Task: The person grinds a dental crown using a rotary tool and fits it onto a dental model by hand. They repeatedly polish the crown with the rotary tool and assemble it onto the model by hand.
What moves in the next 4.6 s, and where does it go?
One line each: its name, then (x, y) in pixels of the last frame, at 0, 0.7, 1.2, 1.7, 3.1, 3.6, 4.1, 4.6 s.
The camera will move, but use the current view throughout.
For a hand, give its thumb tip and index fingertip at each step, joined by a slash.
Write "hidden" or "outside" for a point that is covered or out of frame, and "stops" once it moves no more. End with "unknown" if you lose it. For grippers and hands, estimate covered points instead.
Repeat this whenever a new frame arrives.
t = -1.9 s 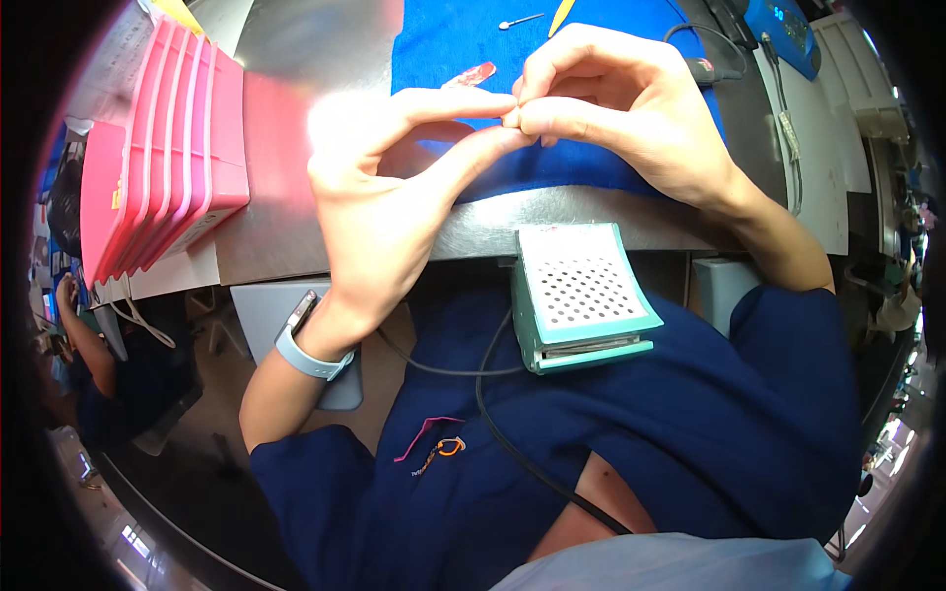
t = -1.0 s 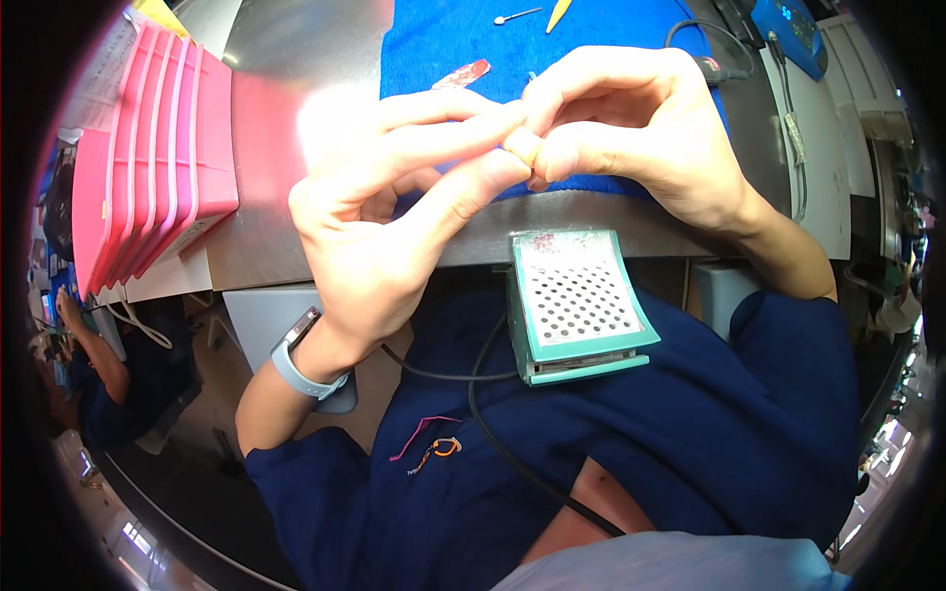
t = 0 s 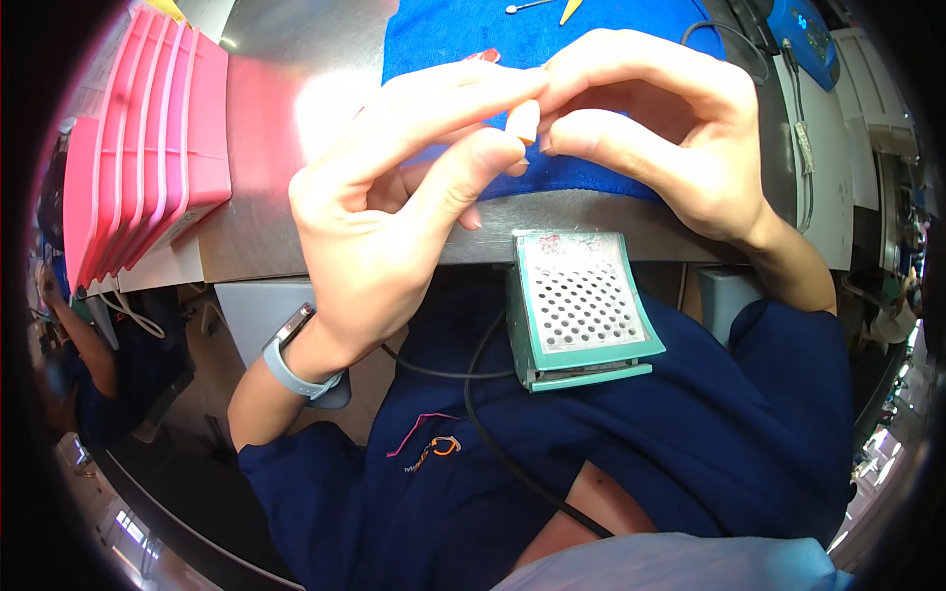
small white dental crown: (523, 117) (546, 154) (560, 180) hidden (531, 135) (529, 134) (525, 124) (530, 123)
small beige tooth model die: (528, 137) (559, 168) (569, 191) hidden (545, 149) (542, 146) (542, 134) (545, 134)
left hand: (483, 141)/(503, 86) (505, 171)/(504, 130) (522, 208)/(502, 168) (520, 230)/(516, 197) (488, 172)/(498, 108) (484, 165)/(501, 113) (491, 158)/(503, 95) (510, 161)/(520, 93)
right hand: (563, 141)/(547, 97) (571, 176)/(568, 146) (606, 210)/(584, 160) (608, 212)/(593, 167) (567, 155)/(578, 107) (563, 155)/(568, 115) (559, 141)/(553, 108) (558, 148)/(560, 112)

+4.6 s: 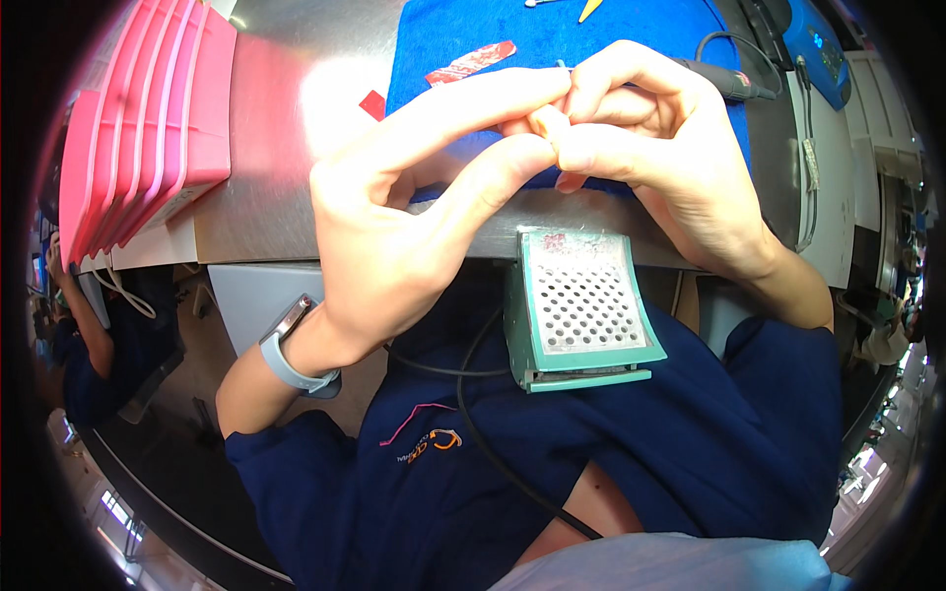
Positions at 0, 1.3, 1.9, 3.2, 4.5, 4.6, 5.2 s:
small white dental crown: (545, 118) (525, 112) (526, 121) (549, 149) stops
gray rotary handpiece with blue polishing wheel: (707, 77) (707, 77) (666, 105) (639, 164) (640, 183) stops
left hand: (523, 156)/(537, 87) (505, 135)/(513, 92) (506, 139)/(503, 97) (515, 168)/(516, 132) (516, 170)/(510, 145) stops
right hand: (571, 146)/(576, 110) (583, 75)/(587, 19) (609, 101)/(622, 68) (587, 150)/(596, 111) (590, 157)/(589, 127) (586, 157)/(588, 129) (593, 161)/(585, 121)

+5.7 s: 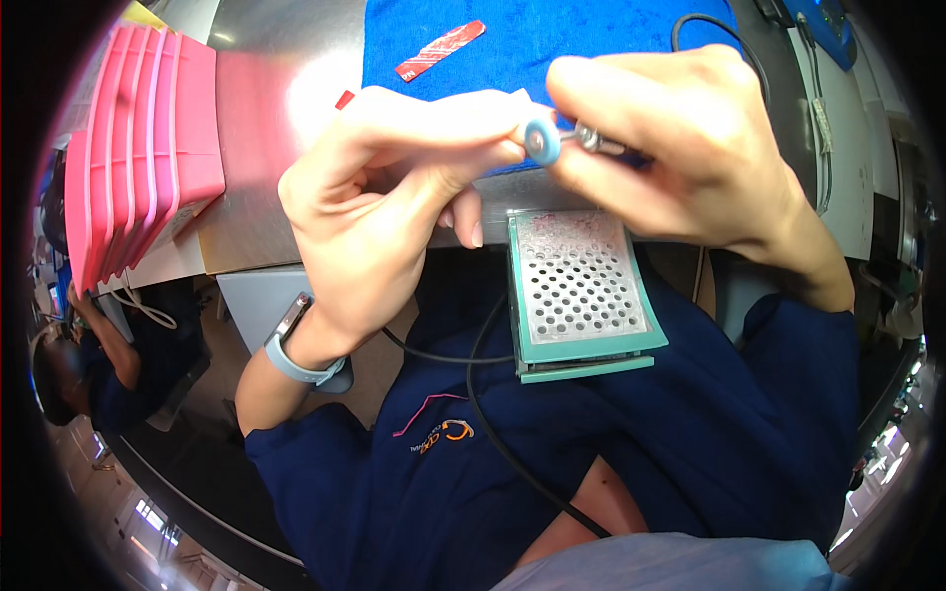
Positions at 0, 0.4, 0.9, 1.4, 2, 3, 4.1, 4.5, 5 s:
gray rotary handpiece with blue polishing wheel: (624, 152) (627, 149) (630, 136) (627, 160) (634, 125) (627, 159) (626, 148) (624, 145) (627, 138)
left hand: (476, 150)/(469, 125) (477, 152)/(476, 123) (474, 153)/(473, 125) (475, 149)/(471, 129) (479, 151)/(478, 123) (479, 152)/(477, 135) (488, 157)/(493, 127) stops
right hand: (555, 131)/(568, 106) (557, 134)/(566, 104) (568, 140)/(571, 110) (570, 151)/(555, 107) (565, 137)/(584, 91) (576, 146)/(581, 116) (580, 140)/(603, 110) (586, 142)/(604, 114) (588, 146)/(605, 115)

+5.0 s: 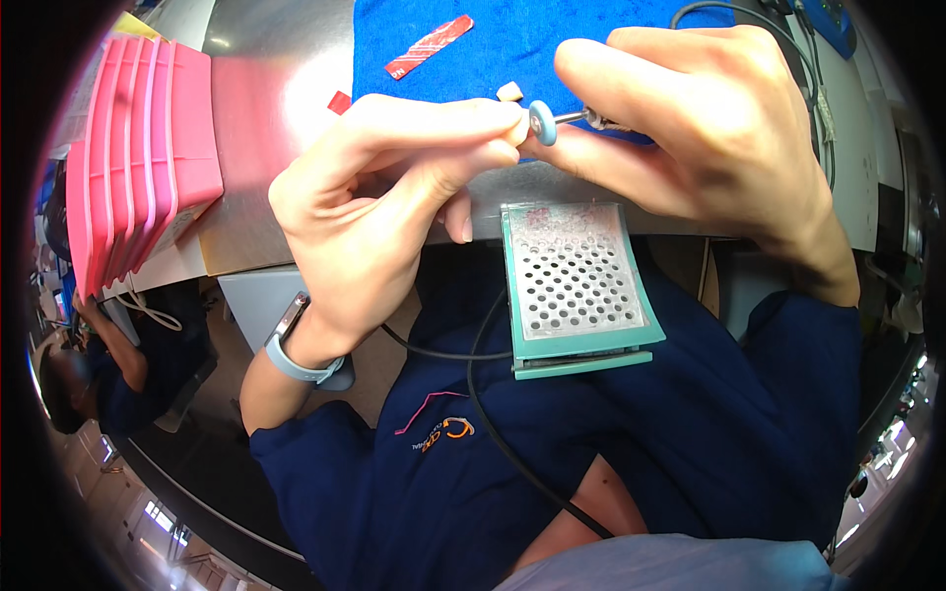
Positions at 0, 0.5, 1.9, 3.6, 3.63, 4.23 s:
gray rotary handpiece with blue polishing wheel: (621, 127) (624, 132) (617, 153) (634, 116) (633, 116) (622, 149)
left hand: (470, 151)/(479, 119) (474, 148)/(482, 115) (478, 147)/(481, 116) (472, 149)/(455, 135) (471, 148)/(452, 135) (466, 151)/(448, 140)
right hand: (581, 136)/(596, 103) (586, 138)/(602, 110) (588, 134)/(588, 101) (565, 135)/(578, 75) (565, 136)/(574, 78) (578, 142)/(555, 94)

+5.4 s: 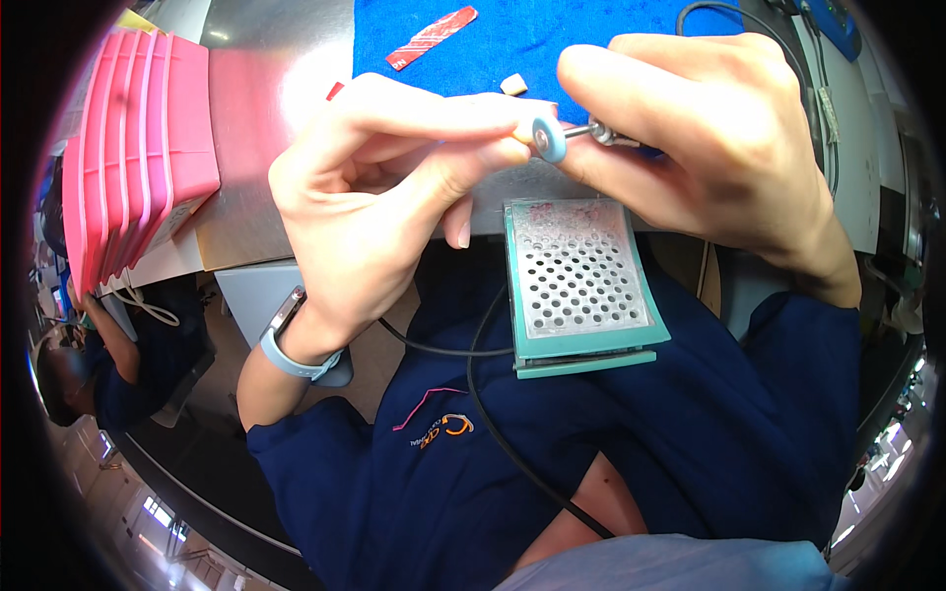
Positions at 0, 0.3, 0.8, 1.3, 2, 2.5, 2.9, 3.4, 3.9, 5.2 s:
small white dental crown: (523, 131) (523, 129) (528, 123) (533, 126) (525, 133) (433, 38) (487, 72) (480, 100) (497, 116) (496, 117)
small beige tooth model die: (513, 84) (513, 84) (513, 84) (513, 84) (513, 84) (513, 84) (500, 82) (497, 59) (509, 104) (505, 135)
gray rotary handpiece with blue polishing wheel: (631, 143) (634, 136) (640, 111) (646, 138) (628, 154) (642, 8) (662, 13) stops
left hand: (483, 144)/(471, 119) (481, 148)/(469, 122) (488, 142)/(479, 110) (493, 139)/(487, 111) (488, 143)/(477, 118) (417, 67)/(405, 8) (457, 84)/(458, 52) (462, 125)/(448, 71) (467, 148)/(462, 99) (473, 159)/(468, 88)
right hand: (585, 130)/(581, 84) (586, 132)/(580, 85) (576, 100)/(612, 67) (578, 126)/(605, 85) (587, 146)/(586, 102) (588, 14)/outside (537, 96)/(530, 63) (542, 94)/(524, 40) (551, 117)/(521, 81) (544, 127)/(512, 110)

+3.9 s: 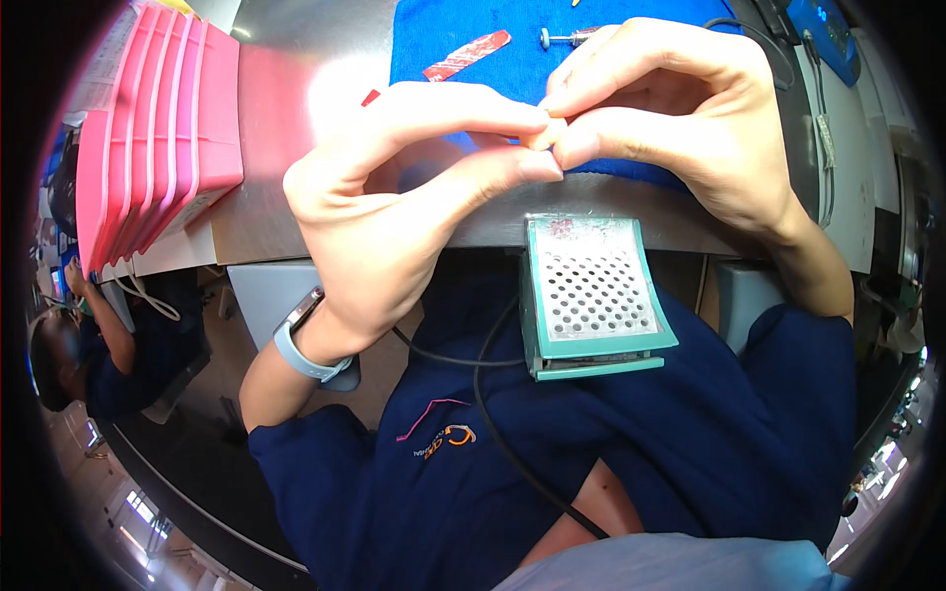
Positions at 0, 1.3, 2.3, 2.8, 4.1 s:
small white dental crown: (535, 139) (537, 140) (532, 119) (531, 106) (530, 107)
small beige tooth model die: (556, 130) (550, 157) (543, 135) (538, 123) (539, 122)
left hand: (504, 165)/(507, 120) (515, 175)/(515, 111) (508, 159)/(507, 80) (506, 141)/(510, 66) (498, 144)/(497, 84)
right hand: (582, 143)/(560, 110) (577, 152)/(549, 134) (562, 135)/(534, 123) (564, 134)/(539, 113) (571, 134)/(541, 105)

